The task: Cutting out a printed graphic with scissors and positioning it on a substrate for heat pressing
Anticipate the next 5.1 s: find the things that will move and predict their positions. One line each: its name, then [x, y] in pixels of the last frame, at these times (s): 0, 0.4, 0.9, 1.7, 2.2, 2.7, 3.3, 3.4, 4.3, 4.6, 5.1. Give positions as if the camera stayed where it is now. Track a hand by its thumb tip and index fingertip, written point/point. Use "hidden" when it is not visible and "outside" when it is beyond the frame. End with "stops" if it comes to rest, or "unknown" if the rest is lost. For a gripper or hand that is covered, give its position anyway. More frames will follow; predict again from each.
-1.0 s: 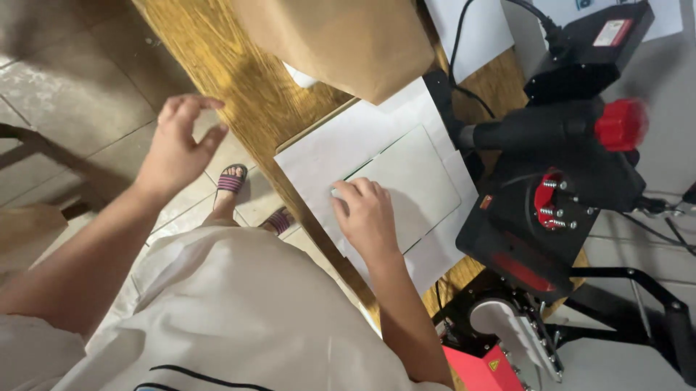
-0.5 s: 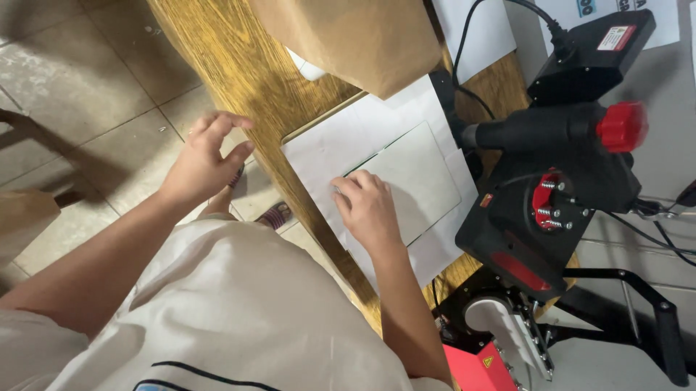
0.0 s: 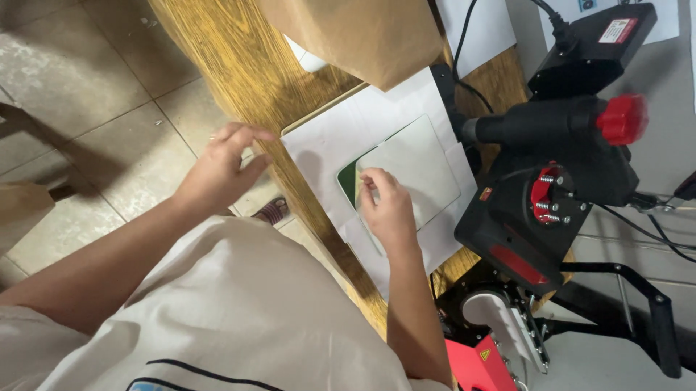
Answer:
green printed pad with gray backing: [350, 180] [350, 180] [392, 181] [399, 184] [404, 193] stops
printed transfer paper cutout: [407, 180] [414, 178] [420, 174] [425, 174] [426, 175] [432, 182] stops
left hand: [266, 163]/[271, 139] [320, 199]/[331, 184] [367, 211]/[381, 197] [383, 226]/[380, 218] [393, 196]/[408, 180] [414, 188]/[421, 179] [418, 174]/[420, 181] [419, 174]/[421, 179] [415, 184]/[420, 178] [416, 183]/[420, 177] [410, 186]/[419, 177]
right hand: [363, 188]/[359, 178] [387, 187]/[379, 184] [392, 195]/[405, 186] [407, 195]/[431, 189] [411, 197]/[433, 192] [403, 216]/[402, 216] [400, 215]/[394, 217] [401, 216]/[393, 218] [400, 215]/[397, 222] [399, 215]/[400, 221] [393, 217]/[395, 209]

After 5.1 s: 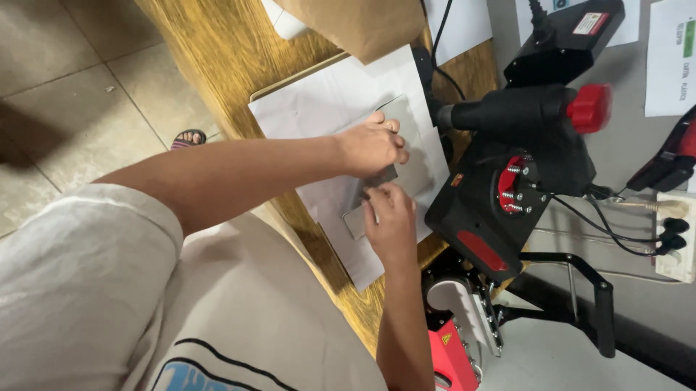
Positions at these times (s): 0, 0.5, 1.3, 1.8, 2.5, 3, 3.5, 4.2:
green printed pad with gray backing: [381, 176] [377, 186] [360, 186] [364, 189] [397, 164] [399, 168] stops
printed transfer paper cutout: [408, 168] [410, 174] [402, 160] [400, 166] [401, 198] [388, 206] [383, 212] [379, 212]
left hand: [384, 171]/[394, 162] [384, 172]/[397, 157] [337, 142]/[340, 132] [354, 152]/[353, 141] [377, 184]/[387, 182] [363, 199]/[364, 199] stops
right hand: [367, 200]/[369, 191] [386, 209]/[383, 206] [432, 160]/[432, 158] [428, 188]/[429, 181] [428, 165]/[415, 155] [401, 187]/[397, 179] [390, 191]/[386, 188] [393, 190]/[389, 189]

